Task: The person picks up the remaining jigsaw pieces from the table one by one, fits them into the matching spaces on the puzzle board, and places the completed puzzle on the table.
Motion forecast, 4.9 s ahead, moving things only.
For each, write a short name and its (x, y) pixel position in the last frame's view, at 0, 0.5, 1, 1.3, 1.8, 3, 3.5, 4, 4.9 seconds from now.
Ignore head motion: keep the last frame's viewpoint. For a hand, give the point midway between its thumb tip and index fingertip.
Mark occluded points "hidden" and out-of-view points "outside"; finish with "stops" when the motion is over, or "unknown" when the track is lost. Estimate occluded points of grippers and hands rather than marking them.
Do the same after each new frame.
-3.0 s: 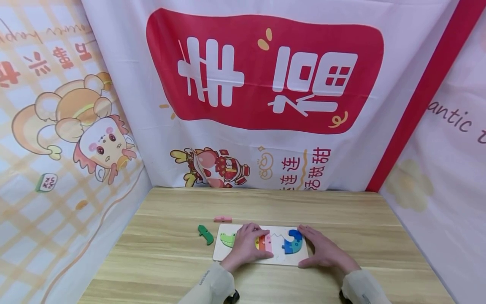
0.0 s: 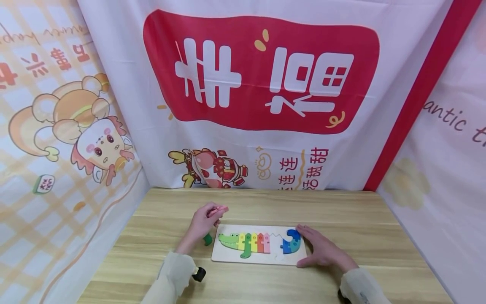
darker pink puzzle piece: (219, 209) (222, 207) (229, 211) (231, 214) (230, 215) (229, 215) (232, 217) (236, 220) (242, 223)
left hand: (220, 208) (221, 204) (227, 207) (230, 210) (228, 209) (227, 209) (231, 215) (235, 218) (242, 220)

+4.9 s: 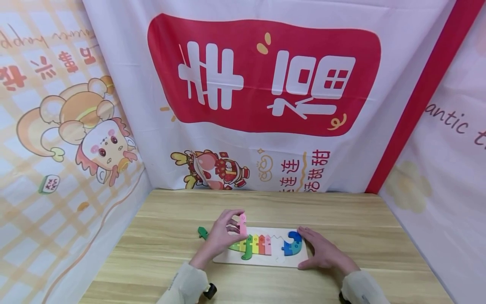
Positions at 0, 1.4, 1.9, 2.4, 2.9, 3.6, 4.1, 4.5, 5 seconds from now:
darker pink puzzle piece: (243, 225) (272, 242) (274, 244) stops
left hand: (243, 222) (272, 240) (274, 243) (274, 243) (274, 244) (273, 245) (273, 244) (273, 244) (254, 230)

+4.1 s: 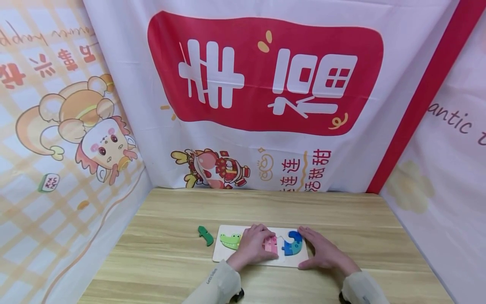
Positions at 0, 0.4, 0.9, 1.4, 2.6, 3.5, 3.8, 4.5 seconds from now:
dark green puzzle piece: (206, 235) (206, 235) (206, 235) (205, 234) (207, 228) (215, 228) stops
left hand: (274, 244) (274, 243) (254, 229) (210, 227) (209, 226) (215, 225) (216, 225) (216, 235)

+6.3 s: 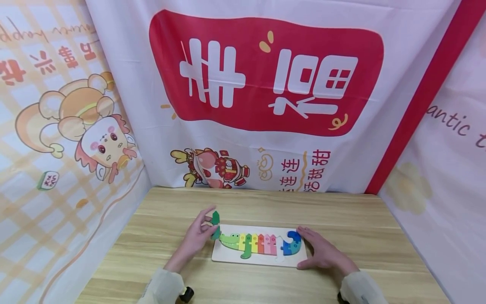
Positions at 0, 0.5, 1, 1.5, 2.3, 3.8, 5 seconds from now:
dark green puzzle piece: (216, 225) (218, 227) (220, 227) (222, 228) (228, 228) (277, 243) (280, 246)
left hand: (213, 216) (217, 219) (219, 225) (222, 227) (228, 227) (278, 242) (280, 245)

